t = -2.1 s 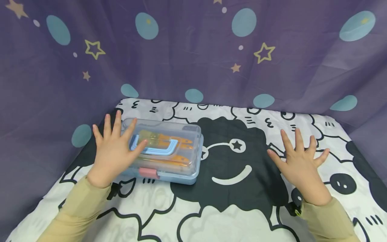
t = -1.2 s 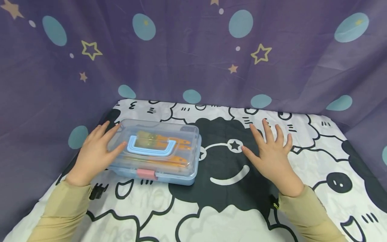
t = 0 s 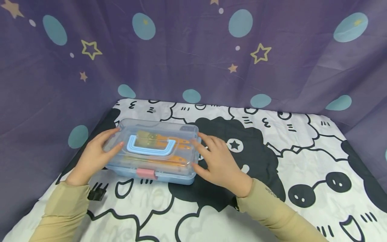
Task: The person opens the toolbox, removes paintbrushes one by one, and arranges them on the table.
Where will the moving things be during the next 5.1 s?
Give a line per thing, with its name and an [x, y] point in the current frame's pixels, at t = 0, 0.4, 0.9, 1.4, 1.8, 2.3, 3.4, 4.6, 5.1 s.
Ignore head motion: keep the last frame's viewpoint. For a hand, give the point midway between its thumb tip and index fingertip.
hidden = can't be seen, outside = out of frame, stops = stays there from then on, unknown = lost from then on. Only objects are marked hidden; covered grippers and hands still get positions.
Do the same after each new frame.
right hand: [187, 152] [169, 161] [149, 177] [144, 182] [144, 177] [146, 178] [142, 178] stops

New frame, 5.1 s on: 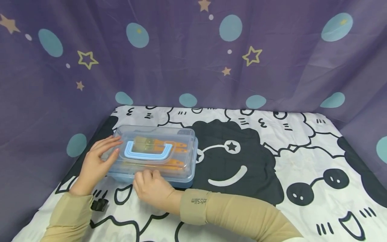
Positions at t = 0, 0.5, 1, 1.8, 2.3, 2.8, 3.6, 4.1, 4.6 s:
right hand: [137, 180] [135, 179] [136, 179] [135, 180] [135, 180] [135, 180] [136, 187] [133, 190] [136, 194]

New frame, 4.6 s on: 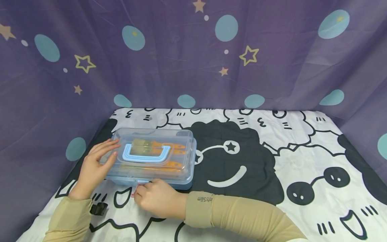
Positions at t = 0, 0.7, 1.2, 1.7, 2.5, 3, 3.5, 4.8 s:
right hand: [134, 197] [136, 201] [137, 203] [138, 203] [142, 203] [141, 203] [148, 204] [168, 149]

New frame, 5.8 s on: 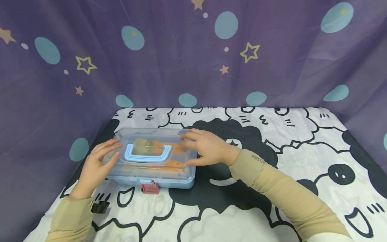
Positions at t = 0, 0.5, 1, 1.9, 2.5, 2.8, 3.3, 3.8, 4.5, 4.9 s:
left hand: [117, 150] [117, 153] [118, 160] [116, 156] [117, 160] [115, 159] [114, 157] [96, 152] [106, 165] [106, 165]
right hand: [177, 156] [178, 166] [177, 166] [176, 160] [178, 156] [178, 154] [178, 160] [178, 154] [179, 153] [179, 148]

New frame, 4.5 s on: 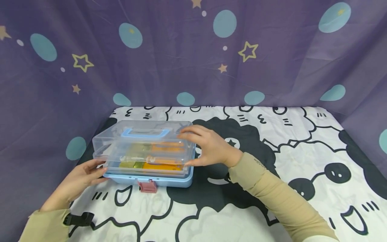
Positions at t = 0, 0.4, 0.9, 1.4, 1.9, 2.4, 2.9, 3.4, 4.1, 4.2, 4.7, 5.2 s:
blue plastic toolbox with clear lid: [148, 155] [148, 154] [147, 154] [147, 153] [147, 151] [147, 150] [148, 148] [148, 146] [149, 143] [149, 142] stops
right hand: [177, 151] [178, 147] [178, 144] [179, 134] [180, 127] [182, 122] [183, 117] [186, 112] [188, 112] [189, 113] [190, 113] [190, 110]

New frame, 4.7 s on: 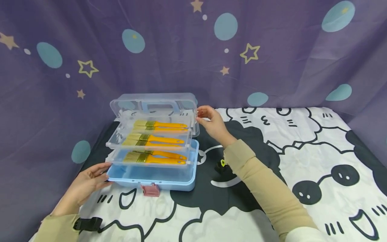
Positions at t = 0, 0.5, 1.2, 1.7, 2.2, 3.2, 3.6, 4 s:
right hand: [192, 115] [193, 112] [194, 112] [195, 113] [197, 117] [198, 123] stops

